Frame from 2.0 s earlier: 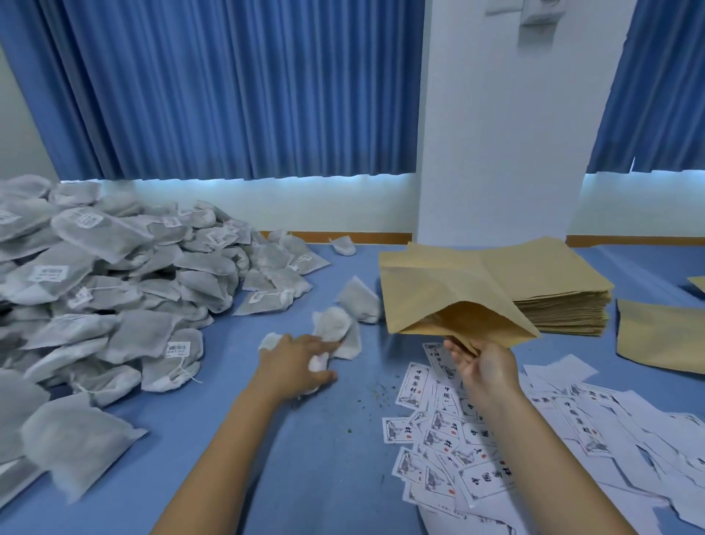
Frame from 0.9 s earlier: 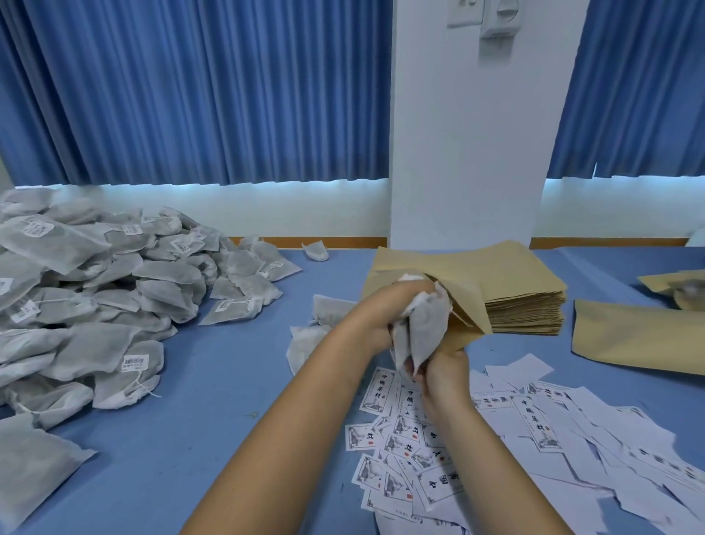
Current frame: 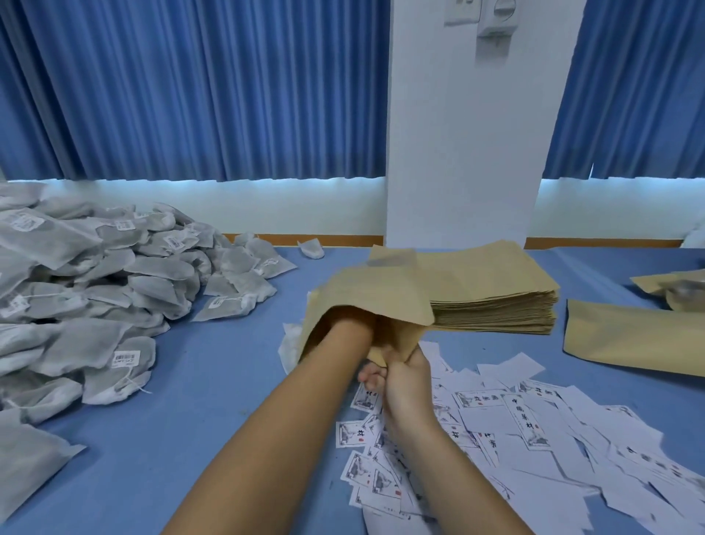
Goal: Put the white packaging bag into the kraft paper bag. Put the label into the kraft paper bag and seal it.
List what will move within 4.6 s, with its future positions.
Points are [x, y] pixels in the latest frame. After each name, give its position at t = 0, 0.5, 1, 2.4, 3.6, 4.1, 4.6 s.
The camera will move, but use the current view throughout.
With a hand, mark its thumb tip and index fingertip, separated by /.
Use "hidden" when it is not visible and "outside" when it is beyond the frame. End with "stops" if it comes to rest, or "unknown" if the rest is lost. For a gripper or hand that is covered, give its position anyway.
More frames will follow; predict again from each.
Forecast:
kraft paper bag: [369, 296] [417, 288] [423, 288] [398, 266] [370, 281] [367, 284] [360, 311]
bunch of white sachets: [407, 317] [418, 290] [418, 290] hidden hidden hidden hidden
small bunch of white sachets: [290, 346] [290, 346] [333, 358] [396, 270] hidden hidden hidden
left hand: [370, 313]/[365, 295] [356, 308]/[359, 290] [340, 365]/[329, 343] [317, 252]/[343, 250] [374, 298]/[374, 280] [337, 276]/[382, 305] [361, 333]/[377, 349]
right hand: [386, 347]/[381, 338] [435, 327]/[430, 320] [438, 326]/[438, 318] [411, 316]/[410, 312] [388, 339]/[379, 319] [387, 340]/[376, 332] [386, 320]/[366, 323]

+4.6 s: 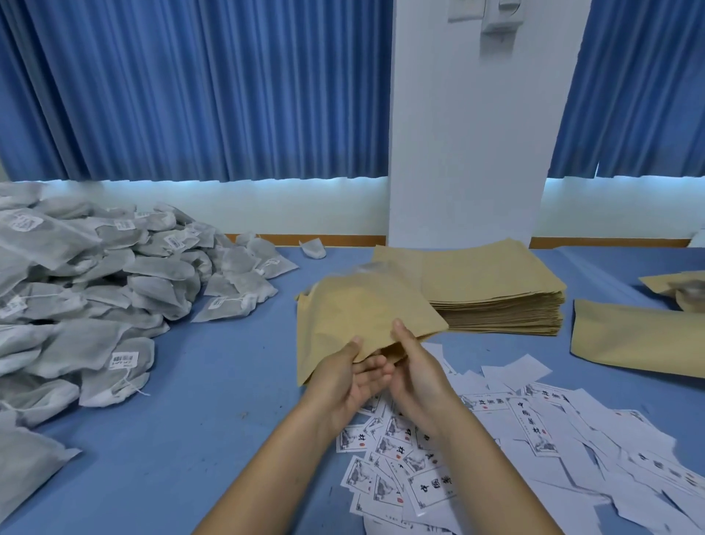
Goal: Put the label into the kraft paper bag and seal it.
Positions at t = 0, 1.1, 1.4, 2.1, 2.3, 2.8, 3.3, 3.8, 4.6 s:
kraft paper bag: [361, 312] [297, 324] [281, 328] [280, 329] [282, 329] [291, 331] [329, 326] [379, 306] [401, 312]
printed paper label: hidden [351, 335] [347, 344] [338, 364] [336, 365] hidden hidden hidden hidden
left hand: [363, 335]/[379, 352] [318, 302]/[352, 300] [315, 307]/[346, 297] [318, 314]/[332, 290] [320, 310]/[335, 288] [320, 309]/[335, 289] [363, 361]/[400, 387] [375, 343]/[401, 363] [373, 344]/[372, 345]
right hand: [389, 322]/[368, 325] [353, 355]/[351, 356] [344, 366]/[331, 338] [362, 380]/[355, 376] [352, 374]/[350, 374] [380, 355]/[371, 347] [400, 344]/[375, 337] [423, 325]/[418, 308] [450, 343]/[456, 358]

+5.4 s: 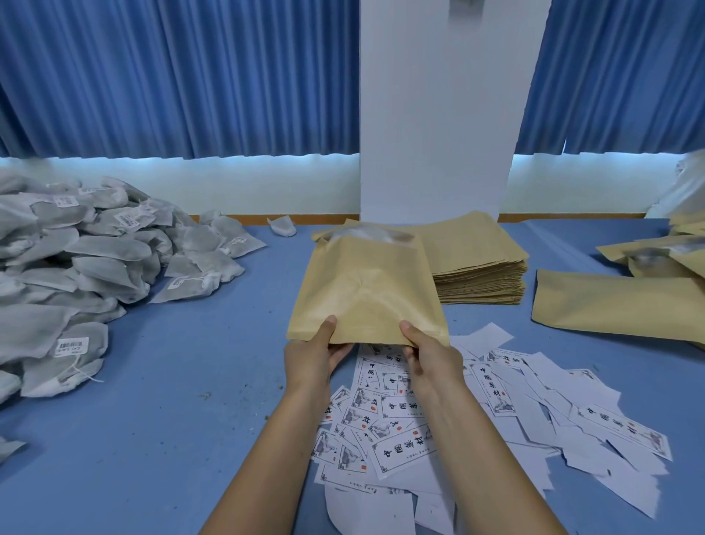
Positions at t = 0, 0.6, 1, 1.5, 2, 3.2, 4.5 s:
kraft paper bag: [367, 287] [376, 290] [382, 292] [367, 291] [357, 289] [355, 293] [610, 245]
left hand: [335, 317]/[329, 316] [329, 315]/[335, 326] [353, 324]/[351, 324] [334, 315]/[331, 316] [323, 311]/[317, 311] [323, 311]/[323, 305] [562, 291]/[552, 265]
right hand: [396, 325]/[408, 329] [368, 327]/[379, 321] [364, 331]/[373, 325] [383, 323]/[393, 319] [392, 318]/[399, 322] [370, 323]/[383, 312] [669, 324]/[675, 314]

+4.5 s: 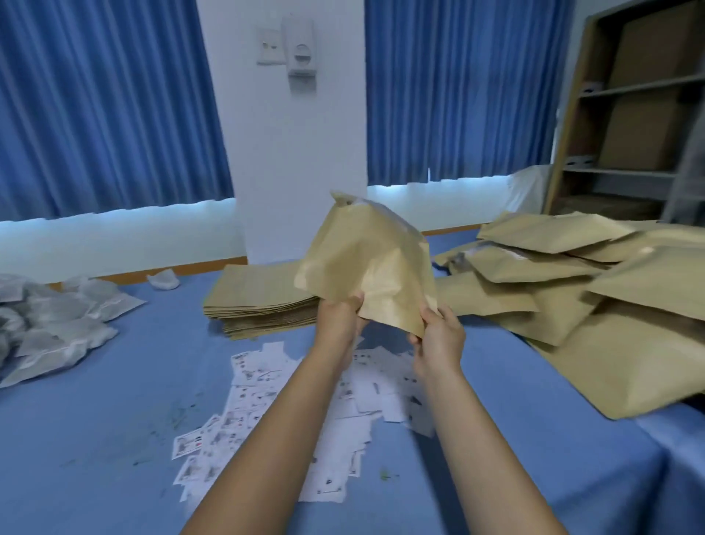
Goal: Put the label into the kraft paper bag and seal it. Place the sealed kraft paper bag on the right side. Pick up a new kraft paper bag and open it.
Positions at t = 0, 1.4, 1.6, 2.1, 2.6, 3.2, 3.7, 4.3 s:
kraft paper bag: hidden [282, 279] [277, 277] [223, 305] [193, 316] [194, 319] [193, 319] [183, 340]
left hand: [359, 297]/[355, 280] [299, 304]/[304, 298] [293, 304]/[298, 301] [244, 364]/[250, 343] [219, 376]/[226, 357] [205, 370]/[220, 361] [215, 361]/[209, 367] [210, 379]/[215, 343]
right hand: [420, 306]/[421, 299] [343, 339]/[336, 332] [342, 317]/[336, 322] [239, 343]/[225, 344] [208, 364]/[198, 359] [209, 371]/[201, 360] [235, 360]/[215, 364] [227, 368]/[217, 382]

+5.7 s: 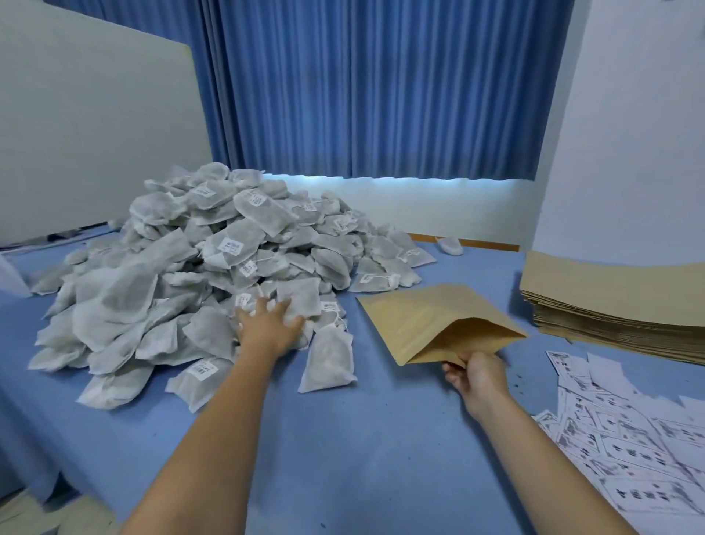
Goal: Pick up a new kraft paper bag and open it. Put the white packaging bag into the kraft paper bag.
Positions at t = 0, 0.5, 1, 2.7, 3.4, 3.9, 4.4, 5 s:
kraft paper bag: [438, 320] [428, 299] [432, 301] [674, 307] [661, 294] [610, 293] [554, 297] [594, 297]
bunch of white drawstring sachets: hidden hidden [330, 329] [631, 364] [638, 319] [586, 339] [594, 321] [605, 297]
cluster of tagged white sachets: [303, 325] [379, 392] stops
left hand: [302, 318]/[290, 303] [299, 270]/[283, 249] [338, 315]/[335, 311] [655, 341]/[671, 347] [624, 302]/[648, 299] [596, 309]/[567, 295] [540, 321]/[530, 305] [490, 365]/[453, 346]
right hand: [463, 364]/[455, 351] [443, 345]/[433, 329] [440, 338]/[439, 334] [632, 342]/[614, 348] [628, 351]/[623, 341] [600, 356]/[590, 340] [584, 359]/[570, 332] [634, 343]/[632, 330]

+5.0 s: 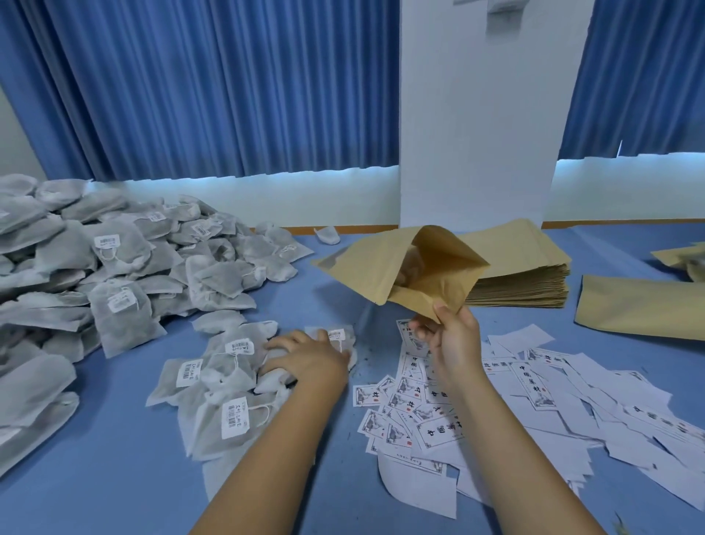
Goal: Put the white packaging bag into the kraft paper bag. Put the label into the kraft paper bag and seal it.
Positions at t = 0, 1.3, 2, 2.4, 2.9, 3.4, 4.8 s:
kraft paper bag: [402, 268] [401, 260] [406, 276] [441, 198] [457, 272] [457, 280] [462, 279]
small bunch of white sachets: [319, 351] [418, 284] [397, 270] hidden hidden hidden hidden
printed paper label: hidden hidden hidden hidden [484, 336] [489, 307] hidden
left hand: [341, 346]/[311, 335] [402, 274]/[402, 270] [379, 264]/[371, 227] [426, 214]/[434, 174] [447, 317]/[445, 290] [438, 303]/[450, 278] [448, 290]/[458, 279]
right hand: [435, 302]/[430, 291] [420, 316]/[409, 298] [418, 311]/[408, 301] [520, 394]/[497, 368] [501, 334]/[495, 342] [499, 317]/[494, 324] [467, 310]/[474, 300]

